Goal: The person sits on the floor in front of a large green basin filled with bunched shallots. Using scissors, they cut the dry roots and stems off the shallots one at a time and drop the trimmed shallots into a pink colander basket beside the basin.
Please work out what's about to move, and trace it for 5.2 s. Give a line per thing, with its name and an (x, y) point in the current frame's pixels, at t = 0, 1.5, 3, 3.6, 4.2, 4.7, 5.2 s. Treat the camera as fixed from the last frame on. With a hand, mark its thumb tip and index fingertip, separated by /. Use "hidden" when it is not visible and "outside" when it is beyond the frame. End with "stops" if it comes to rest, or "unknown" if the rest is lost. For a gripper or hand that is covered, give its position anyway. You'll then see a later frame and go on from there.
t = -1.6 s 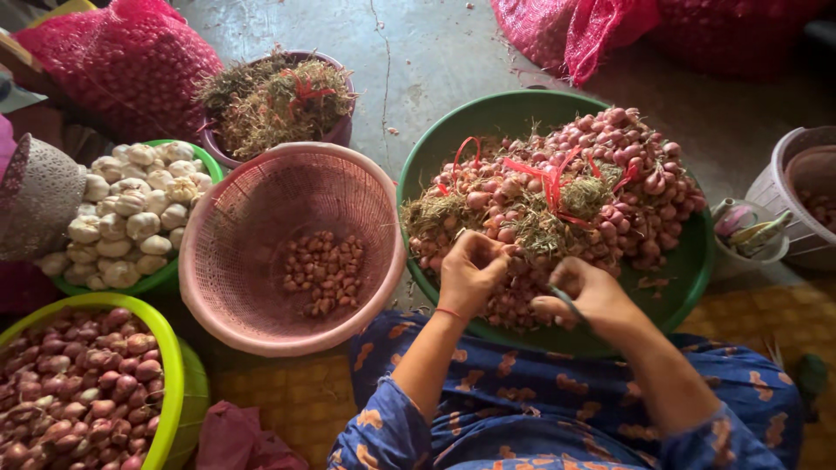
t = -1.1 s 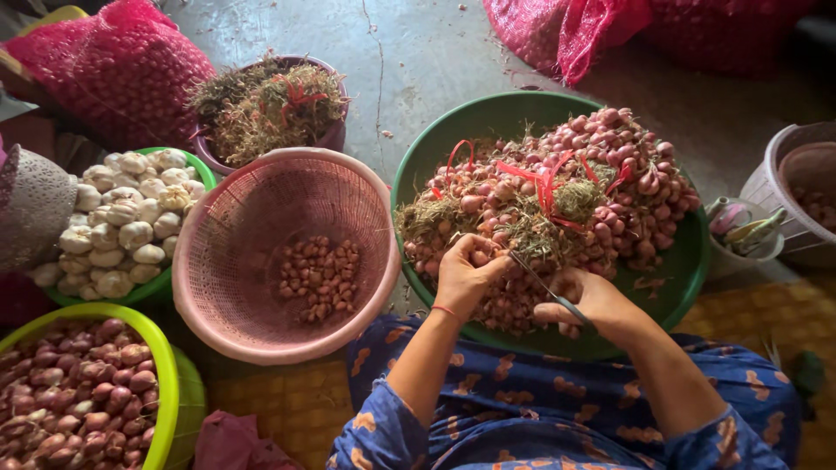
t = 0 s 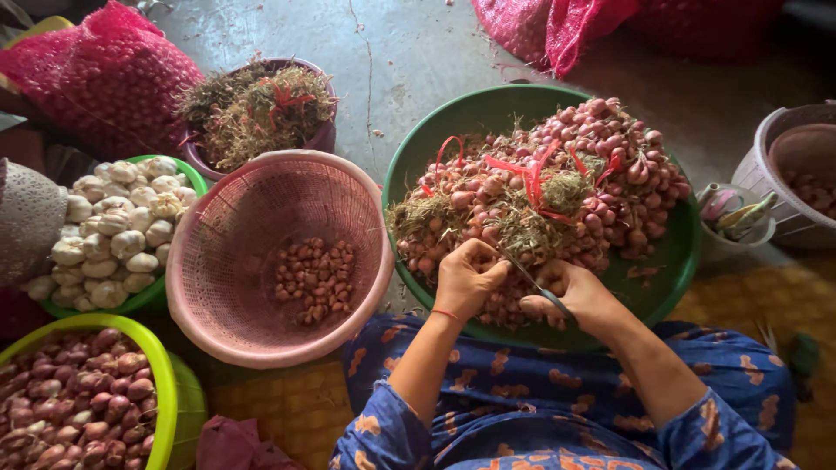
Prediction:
scissors: (539, 290) (555, 289) (531, 292) (520, 290) (531, 286) (534, 294) (548, 288)
left hand: (505, 262)/(497, 260) (485, 246)/(477, 247) (490, 256)/(488, 257) (483, 258)/(486, 260) (481, 246)/(479, 243) (493, 259)/(490, 256) (491, 235)/(485, 229)
right hand: (523, 304)/(535, 290) (538, 301)/(537, 281) (514, 307)/(526, 295) (502, 302)/(517, 290) (515, 301)/(530, 284) (520, 310)/(536, 298) (533, 305)/(535, 277)

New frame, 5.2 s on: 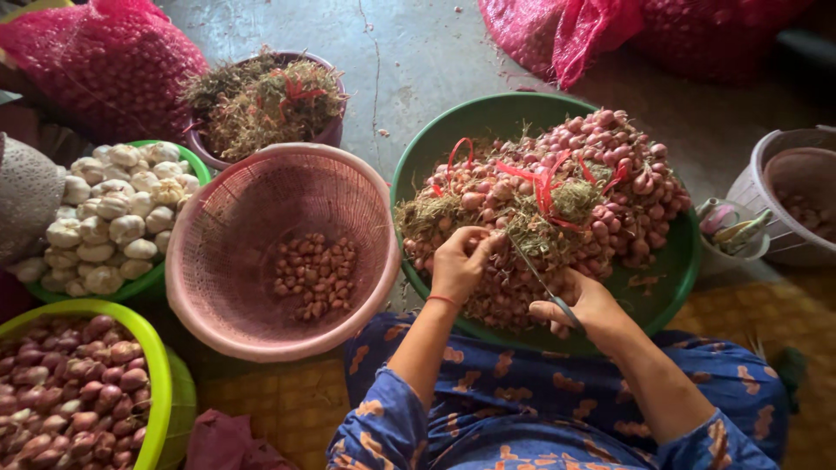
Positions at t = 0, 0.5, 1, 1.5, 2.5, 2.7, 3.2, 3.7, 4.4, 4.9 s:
scissors: (549, 294) (542, 289) (544, 295) (533, 280) (534, 282) (547, 287) (549, 300) (533, 281) (567, 225) (599, 222)
shallot bunch tied with red string: (542, 228) (542, 228) (542, 228) (542, 228) (542, 228) (542, 228) (542, 228) (542, 228) (547, 213) (559, 219)
left hand: (494, 239)/(488, 233) (495, 232)/(494, 234) (491, 227)/(495, 231) (494, 239)/(495, 242) (494, 244)/(496, 245) (500, 247)/(495, 248) (498, 261)/(495, 258) (477, 260)/(472, 256) (555, 285)/(547, 241) (518, 251)/(514, 234)
right hand: (534, 310)/(535, 283) (526, 302)/(528, 291) (533, 309)/(541, 302) (514, 290)/(520, 281) (512, 293)/(523, 284) (531, 302)/(539, 285) (535, 316)/(548, 305) (511, 295)/(520, 277) (541, 203)/(574, 170) (558, 220)/(588, 165)

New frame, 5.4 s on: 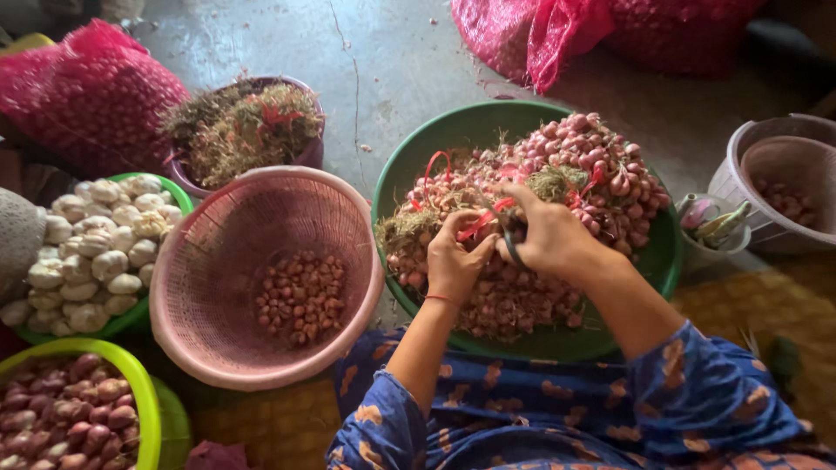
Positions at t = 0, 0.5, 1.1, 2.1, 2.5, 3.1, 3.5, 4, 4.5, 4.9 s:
scissors: (507, 238) (565, 211) (543, 266) (524, 271) (530, 274) (539, 305) (503, 296) (509, 296) (517, 294) (547, 304)
left hand: (494, 237)/(478, 219) (494, 205)/(490, 183) (512, 213)/(501, 202) (491, 245)/(482, 231) (494, 254)/(486, 241) (444, 242)/(447, 233) (458, 257)/(469, 251) (464, 251)/(466, 248) (464, 251)/(468, 250) (492, 259)/(478, 250)
right hand: (503, 245)/(506, 190) (547, 226)/(562, 211) (531, 282)/(539, 279) (509, 282)/(515, 280) (514, 283)/(523, 281) (521, 321)/(533, 301) (498, 325)/(512, 295) (500, 319)/(515, 289) (505, 315)/(522, 294) (534, 321)/(550, 310)

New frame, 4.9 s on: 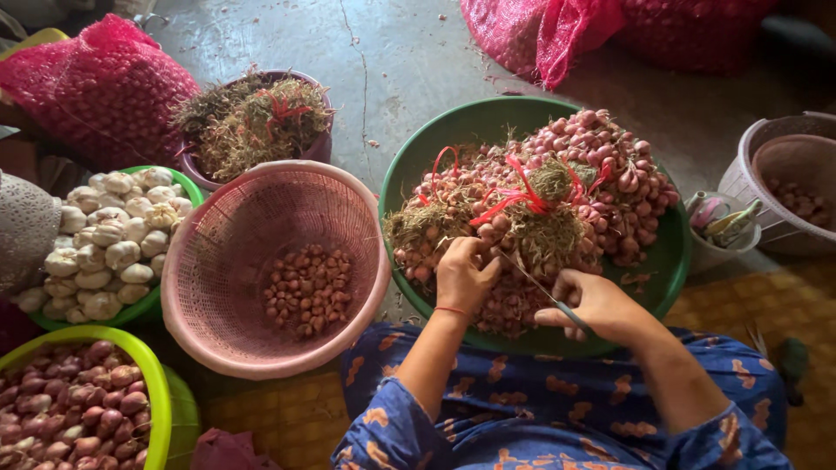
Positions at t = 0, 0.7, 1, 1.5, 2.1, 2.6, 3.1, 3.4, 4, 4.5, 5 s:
scissors: (553, 300) (547, 281) (540, 292) (548, 294) (534, 279) (482, 277) (554, 291) (550, 286) (537, 277) (564, 295) (560, 304)
left hand: (498, 255)/(484, 246) (485, 237)/(478, 229) (495, 250)/(484, 246) (490, 252)/(480, 250) (493, 258)/(484, 256) (381, 244)/(356, 222) (502, 236)/(497, 226) (492, 230)/(486, 229) (488, 242)/(481, 243) (509, 252)/(500, 246) (503, 243)/(495, 245)
right hand: (539, 317)/(555, 307) (533, 297)/(543, 287) (526, 307)/(535, 296) (531, 311)/(545, 298) (519, 295)/(533, 282) (460, 282)/(475, 269) (539, 305)/(549, 293) (535, 299)/(545, 296) (519, 287)/(532, 281) (550, 310)/(561, 301) (547, 315)/(559, 310)

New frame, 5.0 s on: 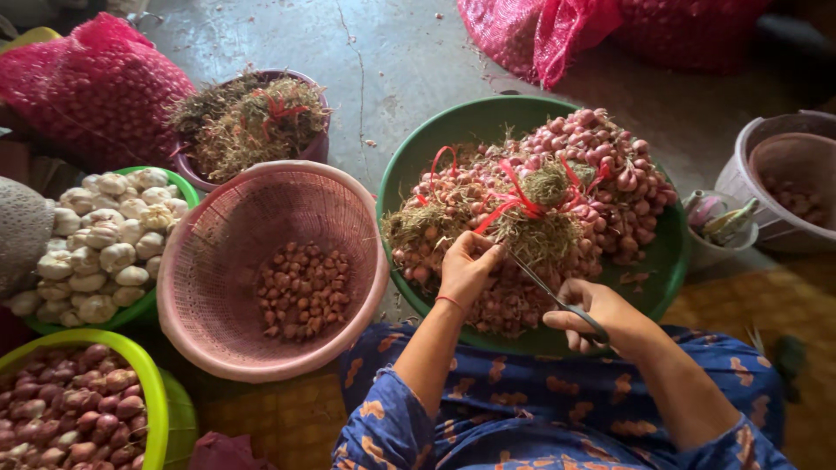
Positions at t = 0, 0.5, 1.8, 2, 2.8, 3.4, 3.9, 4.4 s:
scissors: (559, 303) (540, 285) (545, 297) (561, 304) (544, 300) (549, 308) (532, 287) (541, 296)
left hand: (501, 243)/(494, 245) (496, 254)/(491, 256) (497, 263)/(488, 263) (505, 267)/(493, 256) (508, 272)/(499, 271) (494, 254)/(477, 249) (501, 259)/(490, 254) (480, 262)/(472, 255)
right hand: (547, 315)/(558, 310) (526, 300)/(538, 293) (528, 313)/(545, 299) (547, 321)/(562, 305) (522, 314)/(534, 290) (532, 321)/(547, 311) (511, 297)/(516, 278) (520, 311)/(534, 300)

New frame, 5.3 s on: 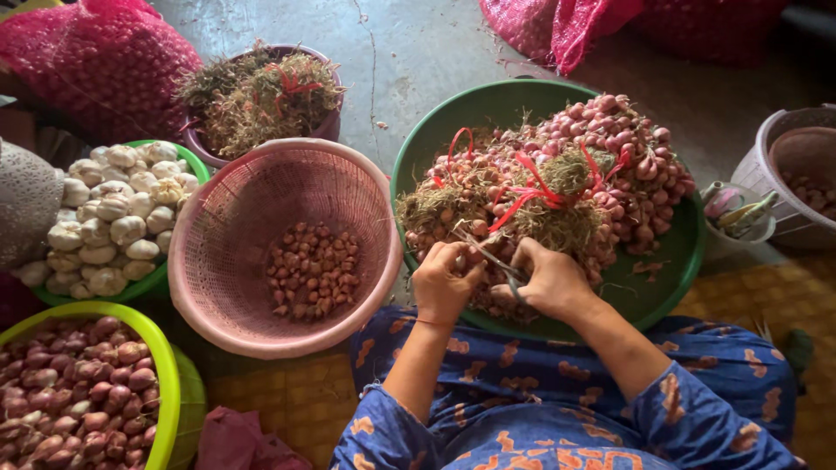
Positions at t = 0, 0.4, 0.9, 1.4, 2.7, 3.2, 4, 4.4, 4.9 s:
scissors: (503, 266) (544, 294) (496, 257) (556, 205) (567, 268) (545, 258) (545, 256) (553, 258) (534, 256)
shallot bunch tied with red string: (555, 215) (555, 215) (555, 215) (559, 197) (554, 207) stops
left hand: (481, 263)/(470, 248) (466, 254)/(466, 245) (386, 230)/(333, 204) (549, 251)/(541, 197) (517, 213)/(510, 205) (514, 221)/(508, 220) (517, 233)/(512, 226) (507, 214)/(508, 204) (511, 232)/(501, 230)
right hand: (495, 294)/(519, 272) (525, 310)/(538, 296) (473, 266)/(495, 242) (530, 196)/(586, 147) (555, 280)/(563, 275) (531, 267)/(537, 265) (535, 265)/(541, 260) (551, 274)/(555, 273) (525, 265)/(535, 263)

